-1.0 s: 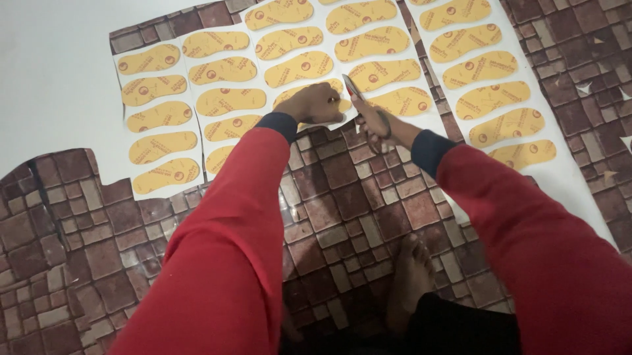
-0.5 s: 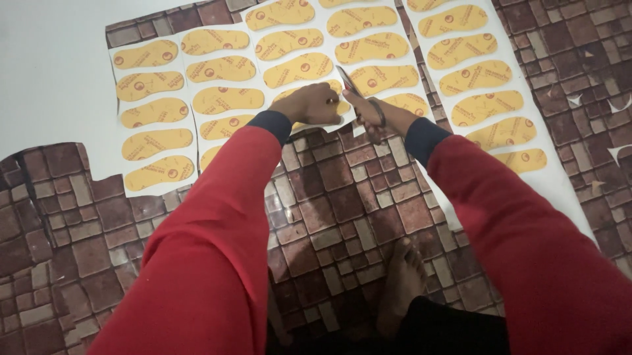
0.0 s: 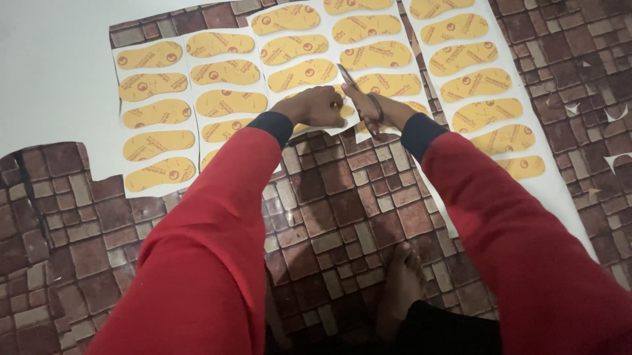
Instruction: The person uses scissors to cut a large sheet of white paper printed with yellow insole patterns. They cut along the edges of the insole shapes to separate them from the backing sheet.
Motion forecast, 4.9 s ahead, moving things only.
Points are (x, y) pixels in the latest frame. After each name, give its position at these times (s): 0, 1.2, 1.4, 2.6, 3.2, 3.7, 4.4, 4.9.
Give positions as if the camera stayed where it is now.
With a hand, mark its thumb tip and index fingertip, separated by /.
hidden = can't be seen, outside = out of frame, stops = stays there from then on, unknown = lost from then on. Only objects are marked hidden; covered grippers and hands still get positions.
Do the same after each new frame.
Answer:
metal scissors: (358, 92) (349, 69) (349, 71) (352, 62) (352, 53) (351, 44) (344, 24) (338, 23)
white strip with five yellow insoles: (301, 73) (302, 64) (302, 66) (314, 82) stops
left hand: (343, 127)/(338, 117) (330, 99)/(342, 97) (331, 100)/(342, 99) (341, 84)/(340, 74) (333, 66)/(329, 62) (327, 64)/(331, 64) (324, 73)/(331, 66) (325, 81)/(333, 79)
right hand: (346, 108)/(353, 119) (340, 55)/(341, 72) (339, 58)/(344, 74) (334, 68)/(345, 79) (335, 52)/(342, 61) (337, 36)/(350, 58) (328, 24)/(344, 47) (326, 18)/(337, 50)

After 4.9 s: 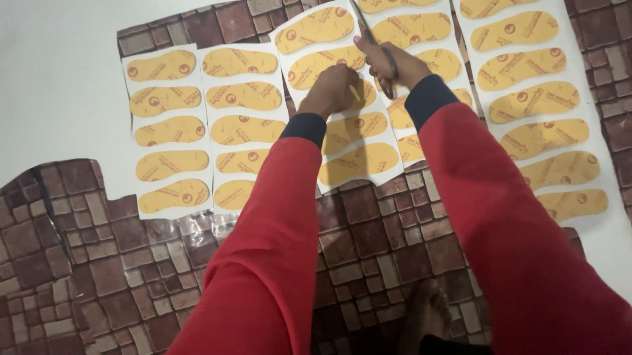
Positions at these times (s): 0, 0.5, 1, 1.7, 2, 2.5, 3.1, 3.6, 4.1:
metal scissors: (370, 37) (373, 34) (376, 67) (373, 80) (369, 89) (296, 126) (300, 133) (293, 132) (242, 131)
white strip with five yellow insoles: (339, 97) (343, 99) (342, 99) (342, 88) (322, 83) (255, 127) (258, 126) (251, 121) (184, 143)
white strip with five yellow insoles: (247, 129) (247, 129) (247, 129) (247, 129) (247, 129) hidden hidden (273, 220) (200, 106)
left hand: (350, 97)/(360, 95) (351, 96)/(362, 96) (321, 96)/(309, 79) (329, 83)/(305, 54) (296, 75)/(285, 33) (218, 119)/(208, 118) (235, 125)/(218, 121) (243, 117)/(214, 87) (160, 159)/(141, 139)
right hand: (356, 33)/(366, 67) (353, 31)/(377, 61) (371, 88)/(380, 91) (364, 104)/(373, 106) (346, 96)/(355, 109) (288, 146)/(299, 145) (283, 145)/(295, 148) (274, 133)/(290, 145) (237, 135)/(239, 140)

